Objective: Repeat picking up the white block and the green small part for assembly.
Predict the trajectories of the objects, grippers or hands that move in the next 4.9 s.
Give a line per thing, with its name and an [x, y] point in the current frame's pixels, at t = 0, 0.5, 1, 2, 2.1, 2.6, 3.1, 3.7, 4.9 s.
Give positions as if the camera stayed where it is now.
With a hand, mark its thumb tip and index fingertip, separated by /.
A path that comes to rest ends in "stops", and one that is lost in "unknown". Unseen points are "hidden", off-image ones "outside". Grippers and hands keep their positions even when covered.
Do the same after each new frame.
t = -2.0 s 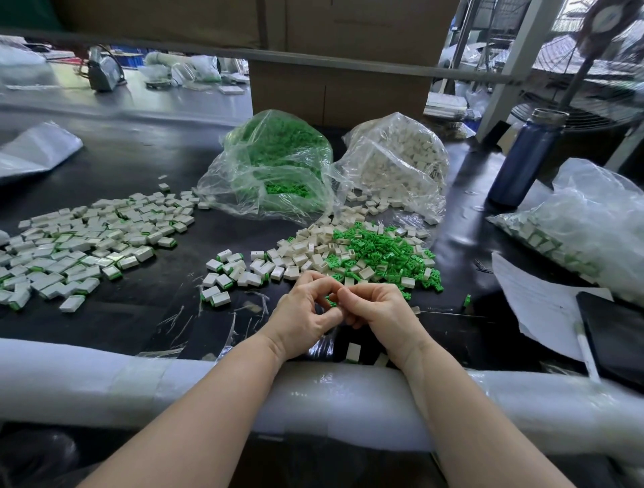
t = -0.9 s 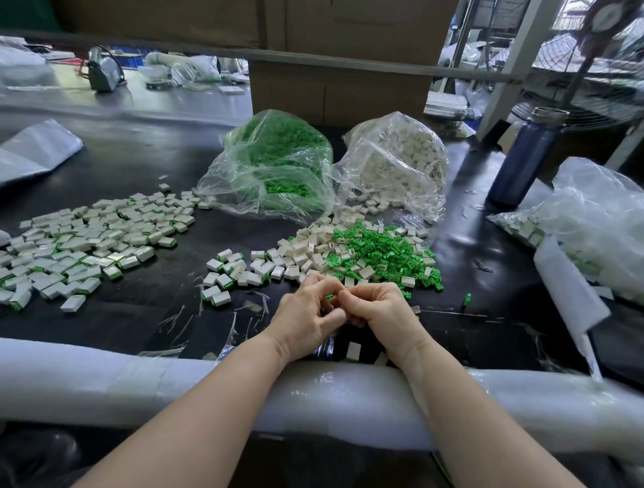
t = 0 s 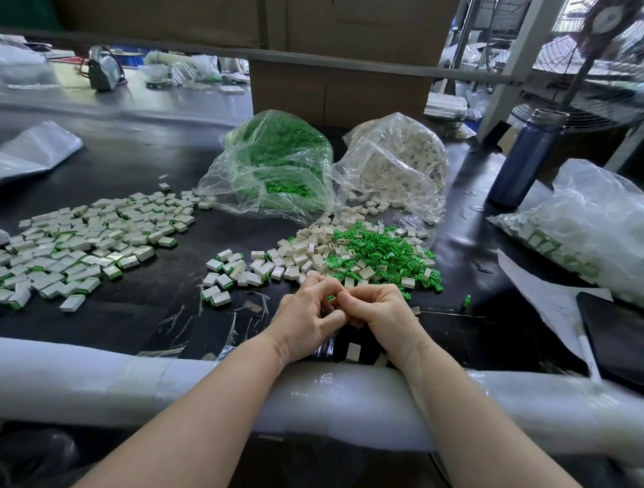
white block with green insert: hidden hidden hidden hidden [342, 293] [341, 294] [278, 273] hidden [244, 277]
white block: hidden hidden hidden hidden hidden hidden [304, 280] [304, 280] [321, 297]
left hand: [348, 314]/[350, 311] [348, 314]/[350, 311] [347, 313]/[349, 308] [353, 303]/[349, 300] [345, 297]/[346, 293] [345, 299]/[348, 294] [284, 269]/[289, 255] [292, 280]/[283, 256] [325, 287]/[324, 275]
right hand: [335, 295]/[330, 307] [336, 297]/[331, 310] [336, 294]/[329, 306] [334, 284]/[329, 299] [341, 281]/[335, 288] [343, 288]/[345, 293] [351, 283]/[354, 290] [344, 291]/[336, 281] [338, 299]/[340, 298]

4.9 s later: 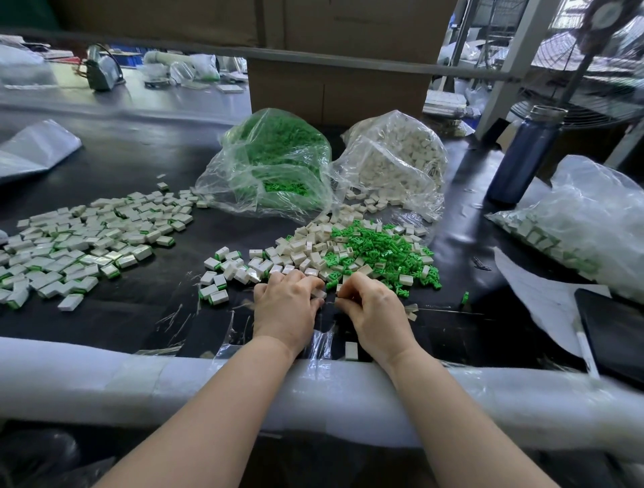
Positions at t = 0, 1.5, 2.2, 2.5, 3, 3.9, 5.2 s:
white block: [319, 295] [335, 298] [334, 300] [336, 293] [335, 302] [335, 295] hidden
left hand: [323, 285]/[322, 273] [335, 296]/[341, 292] [342, 305]/[344, 295] [336, 290]/[341, 285] [333, 297]/[340, 295] [337, 296]/[343, 290] [342, 309]/[352, 303]
right hand: [336, 297]/[338, 296] [340, 296]/[341, 288] [339, 298]/[342, 292] [341, 287]/[340, 287] [336, 294]/[339, 302] [336, 280]/[326, 286] [334, 294]/[330, 307]

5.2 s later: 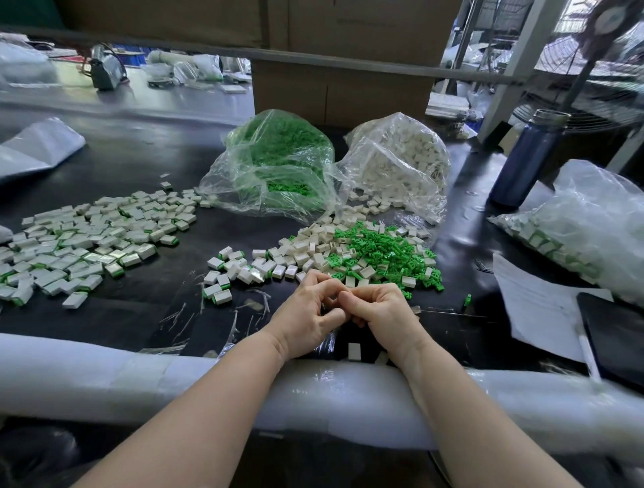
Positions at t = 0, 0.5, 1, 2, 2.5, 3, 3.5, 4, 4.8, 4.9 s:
white block: hidden hidden hidden [341, 292] [340, 296] [277, 271] hidden hidden hidden hidden
white block: hidden hidden hidden hidden hidden [303, 278] [303, 278] [304, 279] [307, 289] [312, 290]
small green part: hidden hidden hidden hidden hidden [362, 299] [362, 299] [360, 297] [362, 284] [361, 284]
left hand: [345, 310]/[356, 304] [346, 311]/[355, 306] [345, 311]/[353, 307] [343, 295]/[346, 292] [344, 301]/[351, 293] [285, 268]/[285, 254] [280, 276]/[262, 265] [312, 285]/[303, 266] [312, 283]/[310, 275] [317, 285]/[316, 274]
right hand: [337, 295]/[333, 307] [337, 294]/[331, 307] [336, 293]/[328, 305] [344, 281]/[339, 286] [341, 291]/[343, 293] [366, 276]/[369, 285] [374, 280]/[375, 286] [362, 291]/[364, 292] [366, 280]/[356, 273] [366, 281]/[353, 276]

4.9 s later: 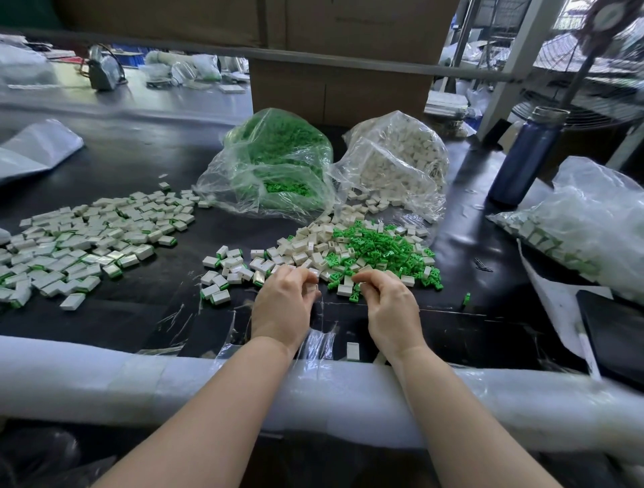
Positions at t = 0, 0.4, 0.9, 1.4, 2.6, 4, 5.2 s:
white block: [310, 289] [327, 292] [337, 297] [337, 297] [339, 299] hidden [338, 303]
small green part: [359, 283] [353, 285] [345, 288] [343, 293] hidden hidden hidden
left hand: [316, 284]/[314, 273] [330, 291]/[339, 280] [340, 301]/[341, 287] [341, 299]/[341, 292] [338, 301]/[341, 296] [348, 311]/[348, 303] [349, 309]/[344, 296]
right hand: [364, 280]/[352, 275] [357, 281]/[346, 277] [345, 287]/[348, 284] [342, 289]/[345, 287] [339, 300]/[347, 297] [341, 305]/[347, 298] [343, 291]/[344, 289]

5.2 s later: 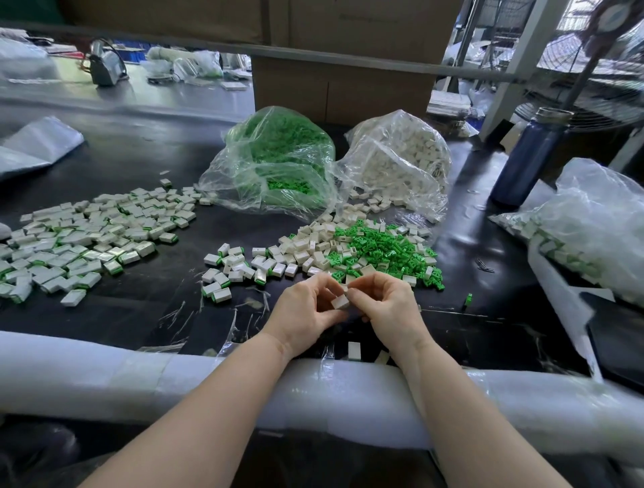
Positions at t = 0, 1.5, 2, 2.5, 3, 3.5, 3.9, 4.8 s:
left hand: [351, 308]/[346, 295] [343, 290]/[348, 289] [343, 299]/[344, 300] [344, 301]/[345, 301] [348, 299]/[346, 285] [341, 290]/[347, 292] [341, 298]/[344, 295] [342, 292]/[345, 289]
right hand: [345, 290]/[346, 288] [345, 286]/[347, 288] [342, 298]/[350, 305] [342, 300]/[351, 307] [345, 284]/[349, 294] [345, 286]/[348, 290] [343, 294]/[347, 302] [343, 289]/[342, 286]

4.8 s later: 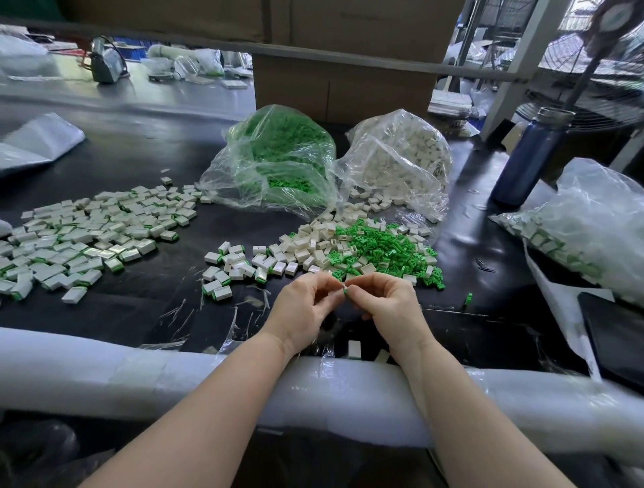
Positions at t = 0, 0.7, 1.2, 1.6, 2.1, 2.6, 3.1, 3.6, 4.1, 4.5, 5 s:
white block: [343, 290] [337, 308] [337, 308] [339, 305] [337, 292] hidden hidden hidden [339, 293] [318, 279] hidden
small green part: [345, 288] [344, 301] [344, 300] [342, 296] [339, 290] [342, 290] [342, 291] [341, 291] [341, 291] [324, 277] hidden
left hand: [342, 290]/[345, 287] [340, 295]/[342, 299] [339, 294]/[342, 300] [341, 293]/[346, 297] [340, 296]/[345, 294] [346, 293]/[349, 287] [348, 305]/[355, 300] [350, 303]/[355, 301] [344, 292]/[342, 291] [322, 279]/[324, 270] [272, 273]/[257, 256]
right hand: [344, 287]/[342, 285] [342, 296]/[347, 303] [342, 296]/[347, 303] [340, 294]/[345, 300] [338, 292]/[343, 292] [340, 278]/[326, 291] [337, 291]/[330, 299] [338, 288]/[333, 298] [342, 288]/[343, 289] [350, 281]/[354, 286] [358, 280]/[361, 286]

